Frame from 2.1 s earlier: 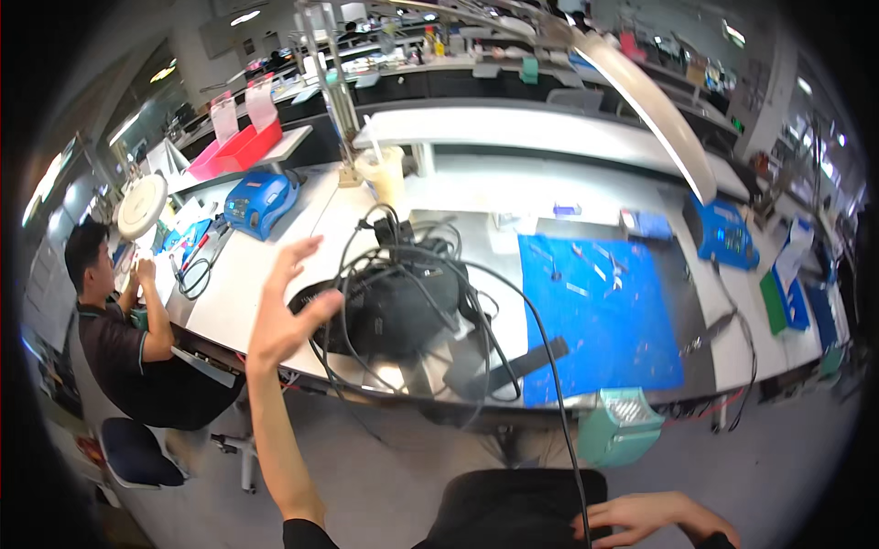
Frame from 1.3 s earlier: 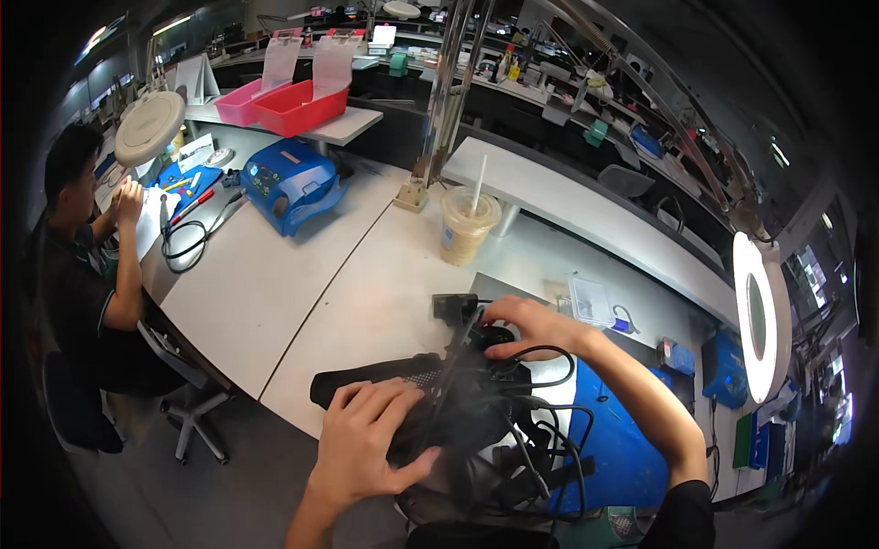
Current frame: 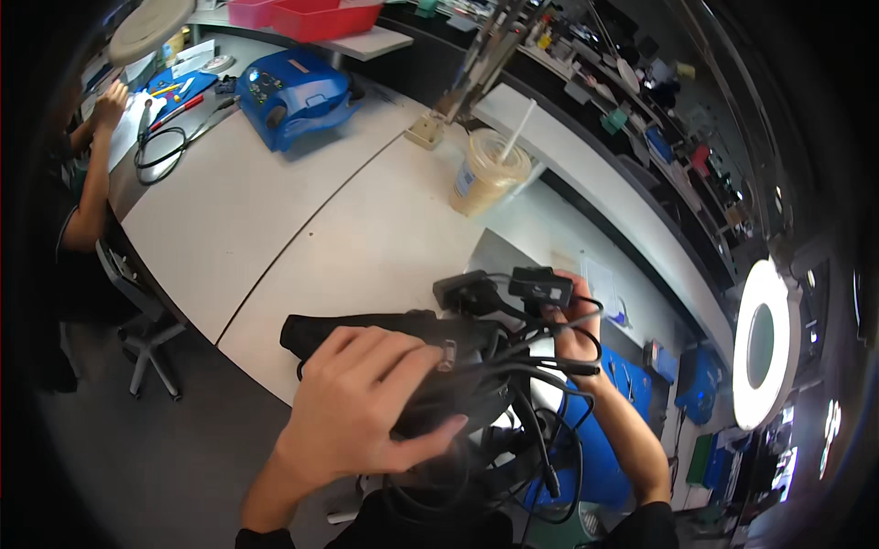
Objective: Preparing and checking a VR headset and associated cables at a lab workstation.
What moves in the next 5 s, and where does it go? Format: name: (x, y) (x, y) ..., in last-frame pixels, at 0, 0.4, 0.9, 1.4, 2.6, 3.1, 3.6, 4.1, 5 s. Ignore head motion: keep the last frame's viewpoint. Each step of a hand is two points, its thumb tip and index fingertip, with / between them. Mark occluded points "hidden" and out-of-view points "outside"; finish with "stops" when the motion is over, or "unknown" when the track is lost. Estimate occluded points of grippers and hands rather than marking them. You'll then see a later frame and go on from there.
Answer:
black mesh headset with straps: (439, 377) (457, 399) (450, 396) (457, 393) (486, 440) (503, 440) (517, 438) (510, 432) (493, 436)
black wrist camera with strap: (540, 288) (512, 300) (545, 320) stops
long black cable: (549, 368) (540, 363) (530, 366) (631, 348) (582, 328) (593, 322) (596, 349) (587, 377) (608, 364)
left hand: (449, 418)/(431, 359) (391, 392)/(396, 345) (368, 430)/(389, 341) (375, 406)/(394, 359) (434, 426)/(447, 417) (457, 455)/(481, 423) (476, 444)/(486, 418) (471, 448)/(480, 421) (457, 440)/(465, 415)
right hand: (543, 304)/(548, 275) (532, 316)/(536, 296) outside (666, 521)/(671, 514) (557, 381)/(540, 354) (656, 350)/(633, 366) (636, 394)/(629, 366) (647, 499)/(652, 480) (675, 385)/(647, 392)

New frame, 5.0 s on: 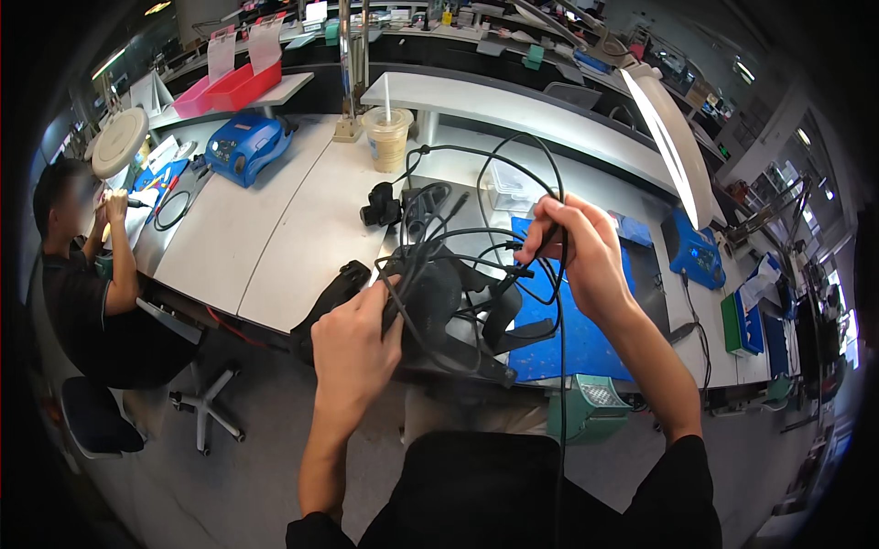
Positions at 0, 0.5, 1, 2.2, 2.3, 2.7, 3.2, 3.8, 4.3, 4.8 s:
black mesh headset with straps: (423, 299) (405, 297) (377, 292) (326, 299) (323, 295) (310, 297) (316, 304) (330, 312) (335, 314) (337, 311)
black wrist camera with strap: (380, 207) (380, 207) (380, 207) (380, 207) (380, 207) (434, 206) (432, 216) (491, 231) (500, 224) (510, 228)
black wrist camera with strap: (429, 202) (429, 202) (429, 202) (424, 175) (427, 174) (428, 178) (423, 185) (479, 189) (474, 199) (500, 228)
long black cable: (543, 233) (569, 214) (564, 217) (545, 239) (546, 241) (534, 247) (531, 220) (552, 233) (585, 261) (566, 312)
left hand: (396, 310)/(391, 284) (359, 286)/(351, 293) (328, 274)/(329, 276) (279, 283)/(277, 274) (271, 281)/(266, 269) (257, 276)/(248, 267) (264, 284)/(259, 276) (285, 284)/(281, 279) (294, 283)/(296, 286) (292, 280)/(293, 279)
right hand: (554, 198)/(534, 216) (578, 179)/(545, 175) (565, 174)/(531, 157) (551, 215)/(564, 221) (555, 215)/(566, 210) (540, 224)/(535, 216) (496, 167)/(489, 177) (498, 108)/(471, 119) (561, 188)/(546, 189) (565, 278)/(557, 222)

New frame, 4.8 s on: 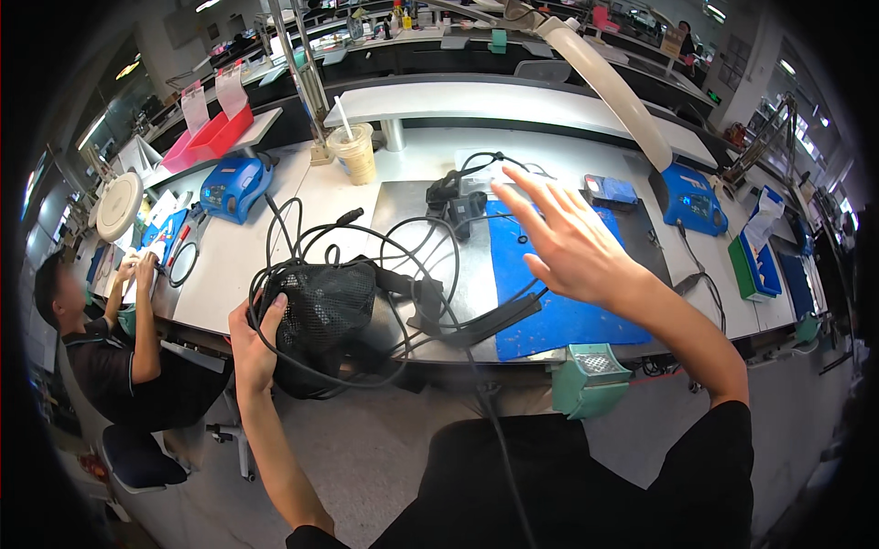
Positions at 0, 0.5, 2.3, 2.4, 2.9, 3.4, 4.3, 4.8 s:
black wrist camera with strap: (464, 213) (446, 208) (489, 256) stops
long black cable: (522, 291) (522, 291) (538, 249) (540, 234) (590, 217) (561, 292) (541, 376) (486, 323)
left hand: (283, 297)/(285, 297) (284, 300)/(288, 303) (294, 296)/(297, 294) (294, 295)/(297, 293) (295, 297)/(299, 297) (296, 294)/(298, 293) (289, 295)/(285, 290) (300, 292)/(299, 287)
right hand: (532, 250)/(507, 197) (463, 222)/(468, 206) (506, 247)/(518, 238) (523, 231)/(525, 225) (557, 178)/(559, 171) (522, 247)/(512, 236) (555, 400)/(549, 378) (491, 331)/(483, 328)

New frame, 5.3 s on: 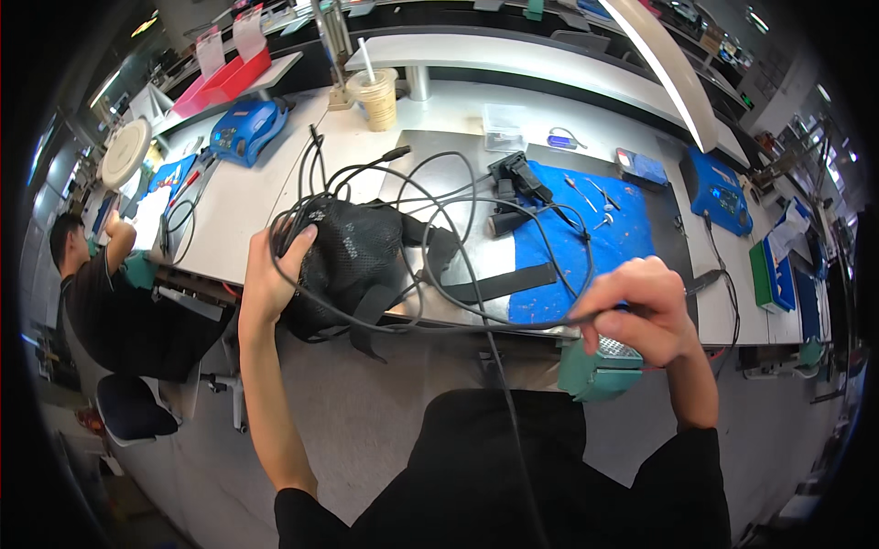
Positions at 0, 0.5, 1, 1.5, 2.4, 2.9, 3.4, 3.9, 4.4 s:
black mesh headset with straps: (350, 261) (356, 259) (357, 262) (365, 267) (371, 312) (413, 342) (440, 367) (447, 361) (402, 246)
long black cable: (563, 324) (623, 318) (611, 430) (582, 432) (553, 381) stops
left hand: (312, 228)/(309, 236) (330, 231)/(316, 222) (335, 225)/(317, 225) (350, 233)/(327, 249) (318, 290)/(309, 283) (351, 343)/(344, 325) (392, 378)/(385, 366) (413, 378)/(388, 369) (348, 199)/(337, 202)
right hand: (596, 323)/(579, 317) (707, 314)/(681, 315) (656, 434)/(647, 428) (619, 435)/(621, 424) (596, 518)/(585, 519) (452, 430)/(485, 339) (521, 375)/(530, 336) (541, 368)/(554, 327) (491, 371)/(528, 308)

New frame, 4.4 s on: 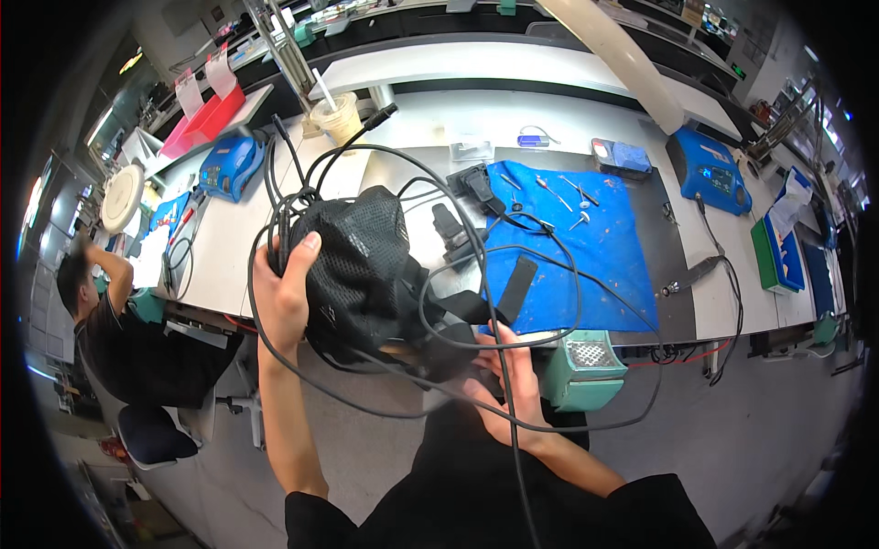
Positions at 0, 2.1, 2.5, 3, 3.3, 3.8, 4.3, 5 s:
black mesh headset with straps: (360, 274) (363, 262) (361, 261) (367, 257) stops
black wrist camera with strap: (456, 233) (507, 211) (513, 226) (512, 223) (534, 221) (716, 120) (635, 127) (536, 167)
black wrist camera with strap: (474, 187) (474, 187) (474, 187) (474, 187) (474, 187) (526, 206) (541, 250) (536, 285)
long black cable: (577, 428) (577, 428) (577, 428) (577, 428) (577, 428) (592, 422) (590, 428) (639, 410)
left hand: (307, 236)/(303, 237) (350, 324)/(320, 293) (338, 315)/(293, 286) (274, 379)/(230, 343) (330, 379)/(273, 340) (465, 345)/(486, 312) (549, 253)/(558, 208) (538, 256)/(535, 256)
right hand: (465, 386)/(497, 321) (518, 211)/(519, 208) (521, 198)/(516, 199) (519, 251)/(508, 202) (529, 243)/(530, 192) (726, 159)/(687, 119) (661, 147)/(626, 124) (544, 193)/(533, 178)

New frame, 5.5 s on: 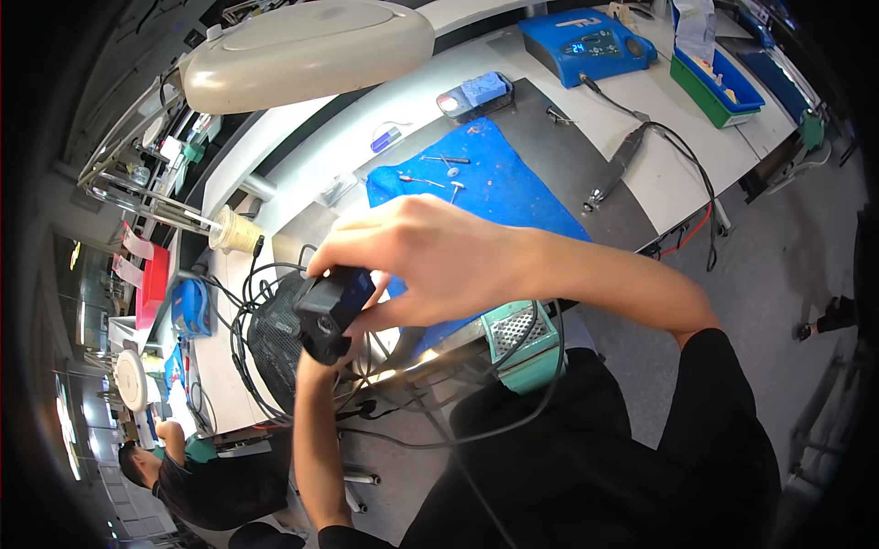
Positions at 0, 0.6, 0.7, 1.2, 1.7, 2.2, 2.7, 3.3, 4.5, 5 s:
black wrist camera with strap: (334, 309) (339, 331) (373, 333) (406, 334) (440, 307) (472, 281) (489, 302) (442, 312) (636, 130) (709, 29)
black wrist camera with strap: (430, 288) (430, 288) (430, 288) (426, 262) (426, 255) (425, 248) (425, 242) hidden (528, 231) (549, 278)
long black cable: (522, 419) (525, 420) (526, 419) (535, 416) (524, 417) (545, 360) (556, 348) (557, 367) (551, 427) (559, 419)
left hand: (373, 302)/(362, 271) (287, 293)/(315, 290) (311, 278)/(343, 293) (366, 273)/(392, 287) (432, 252)/(427, 233) (451, 218)/(469, 223) (484, 248)/(490, 258) (347, 234)/(446, 221) (340, 161)/(409, 157) (427, 180)/(464, 202)
right hand: (367, 328)/(330, 276) (380, 284)/(363, 236) (397, 277)/(389, 243) (449, 232)/(453, 220) (358, 258)/(356, 263) (551, 200)/(549, 201) (523, 253)/(542, 245) (428, 275)/(399, 266) (654, 133)/(615, 75) unknown

